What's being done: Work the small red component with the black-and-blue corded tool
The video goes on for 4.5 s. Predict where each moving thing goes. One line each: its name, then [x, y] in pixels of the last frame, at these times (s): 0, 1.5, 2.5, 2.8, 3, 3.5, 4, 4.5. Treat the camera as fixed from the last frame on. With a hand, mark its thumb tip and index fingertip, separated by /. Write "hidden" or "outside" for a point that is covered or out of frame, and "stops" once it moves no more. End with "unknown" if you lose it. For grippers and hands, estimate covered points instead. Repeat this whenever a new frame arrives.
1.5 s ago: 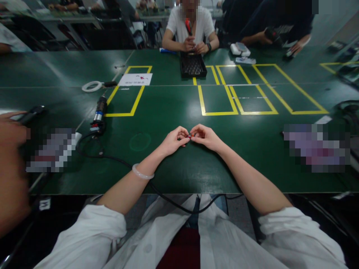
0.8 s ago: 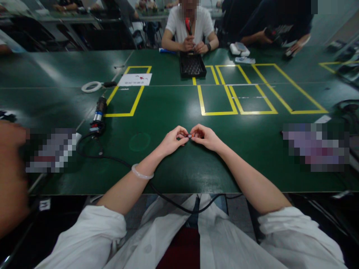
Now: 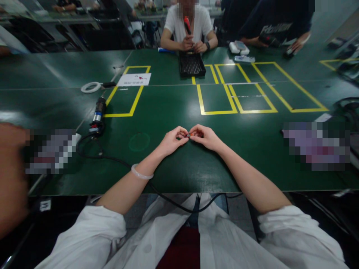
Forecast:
black-and-blue corded electric screwdriver: [98, 117] [98, 117] [100, 116] [113, 115] [134, 113] [180, 121] [187, 123] [188, 122]
left hand: [189, 140]/[188, 136] [159, 119]/[159, 113] [113, 127]/[98, 122] [129, 126]/[115, 120] [145, 127]/[136, 118] [181, 139]/[180, 123] [186, 142]/[187, 126] [189, 140]/[187, 126]

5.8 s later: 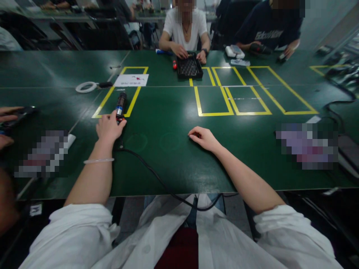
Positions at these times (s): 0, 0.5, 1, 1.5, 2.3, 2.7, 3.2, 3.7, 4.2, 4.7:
small red component: [121, 120] [118, 119] [127, 113] [185, 136] [186, 138] stops
left hand: [126, 120]/[117, 113] [121, 118]/[112, 118] [128, 114]/[128, 112] [186, 135]/[189, 128] [187, 140]/[184, 137] [187, 142]/[183, 137] [186, 142]/[183, 137] [184, 142]/[183, 137] stops

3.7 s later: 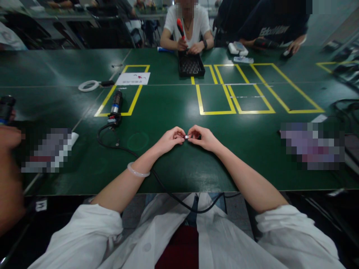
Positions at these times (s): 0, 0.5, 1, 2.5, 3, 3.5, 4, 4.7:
black-and-blue corded electric screwdriver: [116, 108] [116, 108] [116, 108] [116, 106] [142, 113] [188, 121] stops
small red component: [186, 137] [185, 138] [185, 138] [187, 136] [185, 136] [193, 132] [191, 135] [188, 135]
left hand: [185, 141]/[184, 136] [184, 142]/[184, 136] [184, 142]/[184, 136] [125, 122]/[113, 115] [152, 128]/[143, 118] [188, 141]/[186, 125] stops
right hand: [188, 140]/[188, 137] [188, 141]/[187, 138] [187, 141]/[186, 137] [189, 138]/[189, 135] [188, 137]/[189, 135] [193, 130]/[196, 130] [191, 137]/[194, 135] [192, 137]/[190, 136]

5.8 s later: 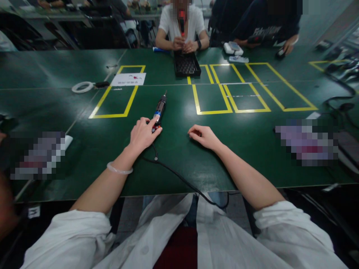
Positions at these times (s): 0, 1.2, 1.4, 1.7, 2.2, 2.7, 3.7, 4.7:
black-and-blue corded electric screwdriver: [158, 114] [90, 113] stops
small red component: [156, 126] [93, 124] [95, 125] [93, 124] [130, 114] [184, 136] stops
left hand: [161, 128]/[157, 117] [98, 126]/[89, 121] [99, 127]/[88, 122] [98, 125]/[88, 123] [131, 116]/[132, 113] [185, 136]/[186, 126] [184, 140]/[183, 135] [185, 138]/[183, 136]
right hand: [191, 135]/[189, 136] [190, 134]/[189, 136] [190, 135]/[189, 136] [190, 135]/[189, 136] [190, 135]/[189, 136] [185, 142]/[185, 137] [186, 140]/[185, 136] [186, 138]/[186, 136]

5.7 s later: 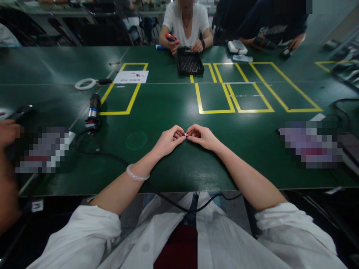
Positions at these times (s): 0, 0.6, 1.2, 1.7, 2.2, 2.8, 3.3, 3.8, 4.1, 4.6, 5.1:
black-and-blue corded electric screwdriver: [94, 111] [94, 111] [93, 112] [105, 113] [166, 115] [183, 119] [184, 120] [185, 120] [177, 119] [109, 112] [99, 110]
small red component: [186, 135] [186, 133] [187, 133] [186, 134] [187, 133] [189, 132] [186, 134] [185, 133] [172, 134] [110, 123] [102, 121]
left hand: [187, 137]/[184, 135] [170, 127]/[170, 122] [109, 127]/[92, 119] [119, 128]/[106, 121] [172, 134]/[167, 119] [183, 140]/[183, 123] [184, 141]/[184, 124] [187, 135]/[183, 121] [175, 136]/[172, 121] [117, 123]/[107, 117] [110, 118]/[97, 116]

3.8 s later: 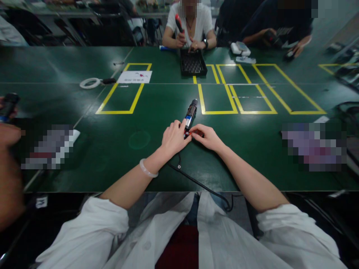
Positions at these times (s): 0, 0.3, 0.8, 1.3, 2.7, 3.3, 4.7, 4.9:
black-and-blue corded electric screwdriver: [189, 120] [182, 119] [114, 110] [105, 109] stops
small red component: [187, 133] [175, 134] [114, 122] [107, 120] [108, 114] [188, 129] [189, 135] [190, 135]
left hand: [190, 135]/[186, 121] [178, 136]/[175, 121] [121, 122]/[111, 116] [114, 117]/[101, 114] [113, 117]/[109, 113] [189, 130]/[191, 125] [189, 138]/[189, 132] [189, 139]/[190, 134]

